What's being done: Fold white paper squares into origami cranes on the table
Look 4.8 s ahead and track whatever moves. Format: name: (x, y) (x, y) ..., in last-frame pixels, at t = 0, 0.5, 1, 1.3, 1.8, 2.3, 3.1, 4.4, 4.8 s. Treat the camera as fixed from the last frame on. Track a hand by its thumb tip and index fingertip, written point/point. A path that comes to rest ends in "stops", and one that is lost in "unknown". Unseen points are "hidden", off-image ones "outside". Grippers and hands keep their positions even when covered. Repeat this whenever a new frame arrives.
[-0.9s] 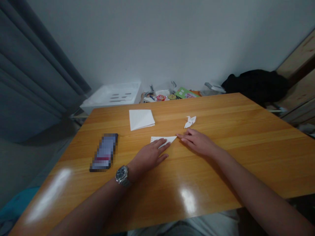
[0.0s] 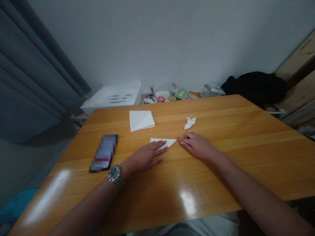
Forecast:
left hand: (163, 160)/(169, 148) (165, 160)/(170, 146) (165, 159)/(169, 148) (164, 156)/(165, 144) (161, 151)/(160, 139) (160, 152)/(160, 141) (167, 157)/(164, 145) (163, 150)/(166, 145) (160, 143)/(162, 142)
right hand: (181, 143)/(176, 139) (177, 153)/(170, 142) (181, 142)/(175, 135) (180, 142)/(175, 136) (177, 157)/(172, 152) (177, 156)/(172, 152) (172, 150)/(166, 145) (171, 149)/(167, 146) (172, 142)/(169, 140)

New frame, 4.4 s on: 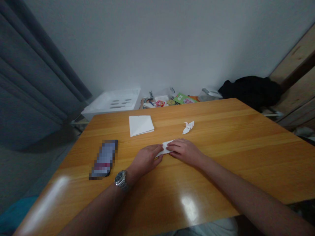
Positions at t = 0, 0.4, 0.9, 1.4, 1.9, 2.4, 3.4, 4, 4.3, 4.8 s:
left hand: (162, 155)/(165, 150) (160, 148)/(161, 147) (163, 156)/(166, 151) (166, 160)/(168, 153) (165, 158)/(166, 153) (166, 156)/(165, 154) (166, 156)/(166, 155) (170, 166)/(174, 158) stops
right hand: (170, 154)/(167, 151) (172, 147)/(168, 145) (173, 146)/(170, 142) (173, 147)/(169, 142) (174, 157)/(170, 152) (174, 156)/(170, 152) (178, 152)/(177, 155) (176, 147)/(173, 147) stops

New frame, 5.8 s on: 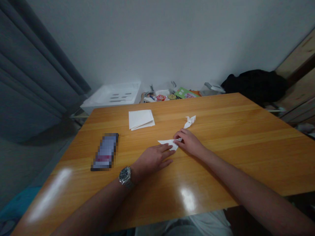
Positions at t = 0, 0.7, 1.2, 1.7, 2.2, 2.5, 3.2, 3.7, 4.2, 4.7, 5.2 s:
right hand: (175, 141)/(176, 140) (175, 141)/(175, 140) (175, 140)/(175, 140) (175, 140)/(175, 140) (178, 147)/(171, 141) (181, 154)/(174, 147) (182, 152)/(175, 144) (184, 148)/(177, 141) (187, 141)/(181, 135) (188, 142)/(182, 134) (183, 156)/(176, 145)

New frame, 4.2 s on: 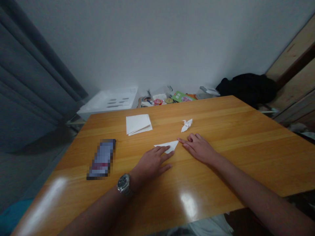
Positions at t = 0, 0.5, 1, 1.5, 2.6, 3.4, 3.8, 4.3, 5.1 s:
left hand: (172, 167)/(175, 153) (172, 167)/(175, 153) (172, 168)/(174, 153) (171, 169)/(174, 155) (170, 168)/(174, 155) (168, 164)/(169, 152) (166, 159)/(166, 147) stops
right hand: (185, 145)/(178, 139) (186, 146)/(179, 138) (181, 160)/(174, 150) (184, 149)/(177, 143) (185, 148)/(179, 141) (184, 151)/(178, 144) (180, 167)/(172, 157) (179, 158)/(171, 151) (172, 152)/(167, 149)

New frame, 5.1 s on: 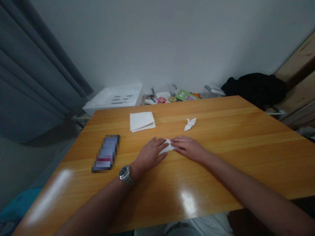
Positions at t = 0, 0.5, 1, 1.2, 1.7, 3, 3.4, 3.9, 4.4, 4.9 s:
small folded white paper: (167, 146) (167, 146) (169, 145) (168, 145) (168, 145) (169, 143) (168, 143) (168, 146) (167, 149) (166, 153)
left hand: (167, 154)/(169, 145) (167, 153)/(170, 146) (166, 151)/(169, 146) (166, 148)/(167, 146) (167, 149)/(166, 149) (166, 145)/(165, 147) (163, 142)/(161, 145) (165, 144)/(165, 147) (165, 146)/(165, 147) (166, 149)/(166, 148)

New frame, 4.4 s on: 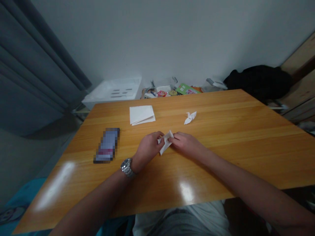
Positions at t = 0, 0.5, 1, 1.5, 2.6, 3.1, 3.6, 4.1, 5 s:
small folded white paper: (166, 142) (165, 146) (166, 145) (167, 145) (165, 148) (164, 143) (166, 146) (169, 146) (171, 152)
left hand: (164, 139)/(164, 140) (165, 142)/(165, 141) (164, 141)/(167, 140) (167, 139)/(169, 137) (166, 138)/(165, 139) (164, 136)/(161, 132) (168, 139)/(164, 134) (167, 137)/(165, 139) (170, 140)/(169, 143)
right hand: (173, 143)/(170, 143) (173, 145)/(169, 144) (174, 144)/(170, 143) (175, 142)/(170, 141) (173, 147)/(170, 147) (179, 139)/(174, 141) (171, 144)/(170, 143) (174, 142)/(173, 140) (172, 143)/(173, 145)

